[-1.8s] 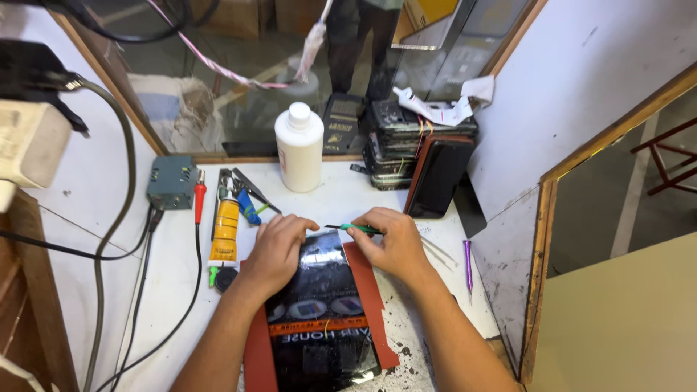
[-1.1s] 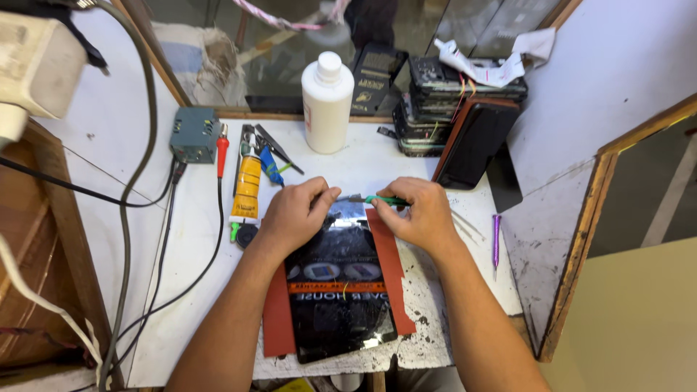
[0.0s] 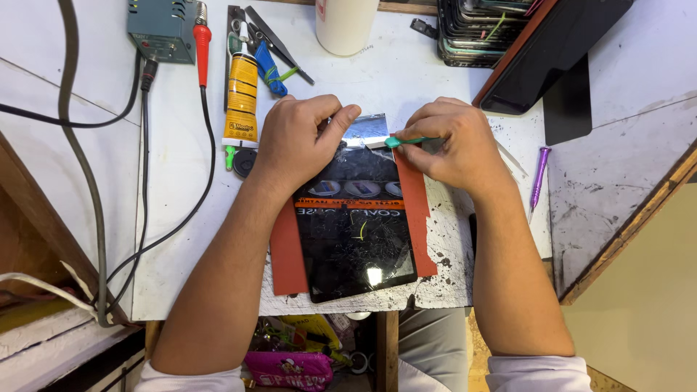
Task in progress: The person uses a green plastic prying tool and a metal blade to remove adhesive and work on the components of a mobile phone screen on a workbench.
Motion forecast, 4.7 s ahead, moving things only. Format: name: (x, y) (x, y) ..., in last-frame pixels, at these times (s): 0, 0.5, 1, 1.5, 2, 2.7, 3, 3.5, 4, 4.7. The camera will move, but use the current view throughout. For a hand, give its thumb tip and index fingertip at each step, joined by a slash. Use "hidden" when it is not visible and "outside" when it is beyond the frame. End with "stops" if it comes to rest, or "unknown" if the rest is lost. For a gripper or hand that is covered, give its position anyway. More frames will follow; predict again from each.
green-handled utility knife: (403, 140) (401, 143) (393, 142) (391, 140) (390, 140) (389, 142) (389, 141) (390, 139) (401, 127) (417, 117)
left hand: (357, 112)/(332, 135) (357, 112)/(335, 132) (359, 115)/(340, 133) (362, 123)/(336, 145) (360, 123)/(340, 142) (351, 135)/(353, 139) (351, 136)/(354, 141) (353, 146)/(357, 145) (358, 142)/(356, 142) (358, 137)/(349, 140)
right hand: (405, 150)/(399, 139) (406, 150)/(398, 138) (397, 150)/(392, 136) (393, 149)/(390, 135) (392, 148)/(388, 135) (394, 151)/(389, 138) (394, 151)/(389, 138) (392, 145)/(391, 134) (403, 129)/(401, 122) (420, 120)/(419, 112)

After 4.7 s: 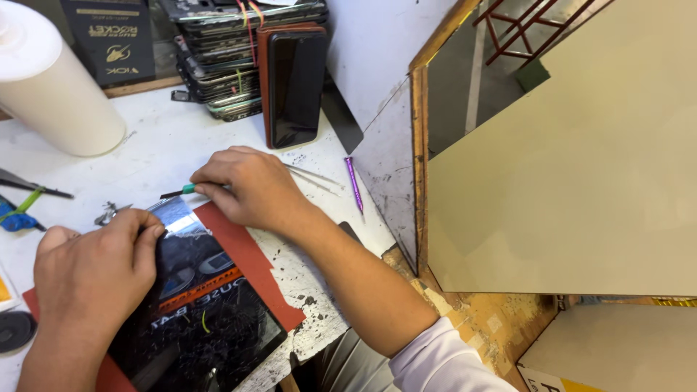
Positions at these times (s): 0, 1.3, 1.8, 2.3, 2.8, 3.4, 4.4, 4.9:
green-handled utility knife: (196, 187) (187, 200) (187, 202) (190, 202) (189, 201) (198, 211) (221, 208) (221, 208)
black phone with red-brown case: (293, 87) (293, 87) (293, 87) (293, 87) (293, 87) (293, 87) (302, 101) (313, 89)
left hand: (154, 229)/(149, 235) (96, 223)/(92, 224) (105, 223)/(98, 226) (102, 221)/(99, 225) (101, 222)/(102, 226) (89, 217)/(96, 215) (100, 208)/(93, 200) (102, 207)/(93, 200)
right hand: (200, 190)/(197, 182) (193, 198)/(189, 193) (192, 200)/(189, 193) (193, 200)/(190, 194) (195, 200)/(190, 193) (196, 213)/(195, 206) (269, 122)/(321, 88) (279, 110)/(335, 78)

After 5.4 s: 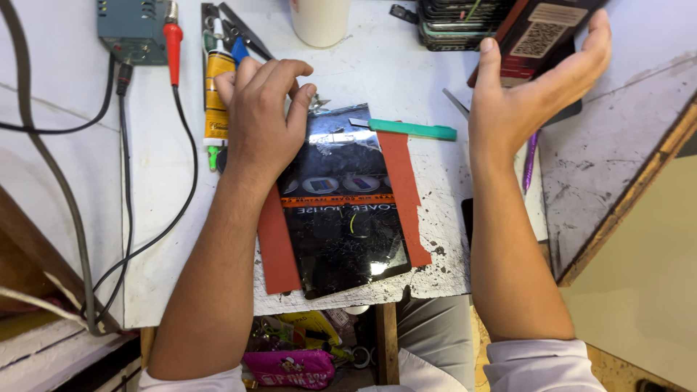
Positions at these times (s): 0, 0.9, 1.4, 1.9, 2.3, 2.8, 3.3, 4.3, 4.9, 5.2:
green-handled utility knife: (405, 128) (394, 100) (401, 97) (399, 96) (400, 98) (395, 102) (398, 102) (400, 103) (385, 129) (382, 123)
small yellow-green rubber band piece: (352, 223) (348, 225) hidden hidden hidden (343, 173) hidden hidden hidden hidden
left hand: (311, 87)/(309, 77) (350, 233)/(347, 225) (347, 226)/(344, 208) (329, 220)/(328, 211) (338, 212)/(331, 204) (328, 148)/(322, 147) (347, 174)/(350, 159) (327, 96)/(327, 101) (294, 74)/(291, 92) (296, 72)/(291, 95)
right hand: (490, 61)/(594, 34) (391, 106)/(387, 89) (391, 109)/(394, 90) (389, 108)/(388, 87) (390, 109)/(390, 92) (391, 108)/(387, 92) (392, 109)/(389, 93) (395, 109)/(388, 93) (384, 133)/(375, 124) (387, 124)/(380, 119)

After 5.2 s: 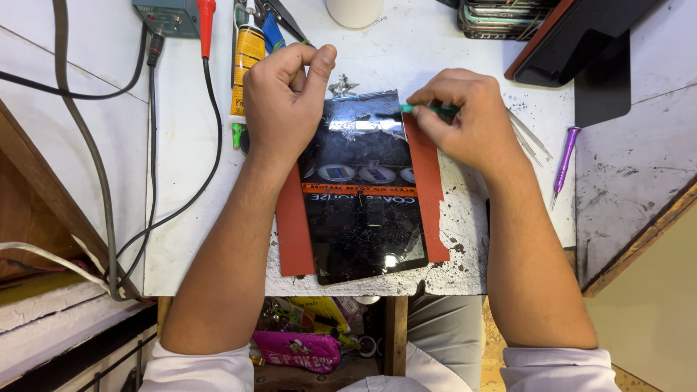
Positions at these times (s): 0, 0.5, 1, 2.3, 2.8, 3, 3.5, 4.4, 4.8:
green-handled utility knife: (416, 109) (417, 105) (422, 79) (436, 78) (393, 91) (389, 97) (389, 104) (395, 111) (397, 110)
black tablet with cracked screen: (363, 187) (363, 187) (363, 187) (377, 197) stops
left hand: (331, 49)/(324, 73) (323, 46)/(318, 69) (294, 47)/(289, 86) (331, 67)/(322, 94) (349, 86)/(351, 70) (349, 90)/(353, 86) (339, 99)/(343, 90) (338, 110)/(340, 106) (346, 127)/(343, 106)
right hand: (421, 111)/(414, 104) (420, 102)/(414, 95) (439, 94)/(419, 68) (424, 97)/(425, 68) (417, 105)/(393, 82) (415, 109)/(390, 92) (399, 109)/(393, 96) (411, 111)/(405, 105) (413, 111)/(408, 105)

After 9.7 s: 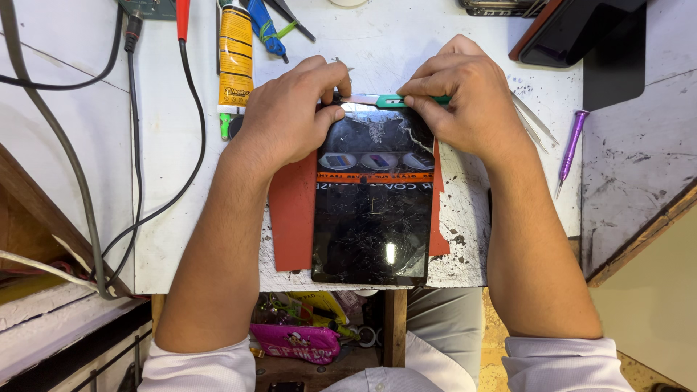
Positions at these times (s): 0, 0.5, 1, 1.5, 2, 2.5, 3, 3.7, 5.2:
green-handled utility knife: (394, 101) (394, 101) (397, 100) (411, 80) (416, 76) (413, 77) (409, 79) stops
left hand: (342, 112)/(339, 100) (342, 115)/(335, 91) (343, 112)/(335, 98) (339, 108)/(331, 103) (340, 93)/(332, 92) (333, 102)/(337, 80) (341, 103)/(337, 102) (340, 95)/(330, 95) (334, 111)/(337, 91)
right hand: (412, 102)/(400, 91) (408, 104)/(402, 88) (404, 105)/(403, 92) (422, 87)/(424, 74) (427, 84)/(427, 72) (423, 81)/(421, 69) (418, 83)/(418, 73) stops

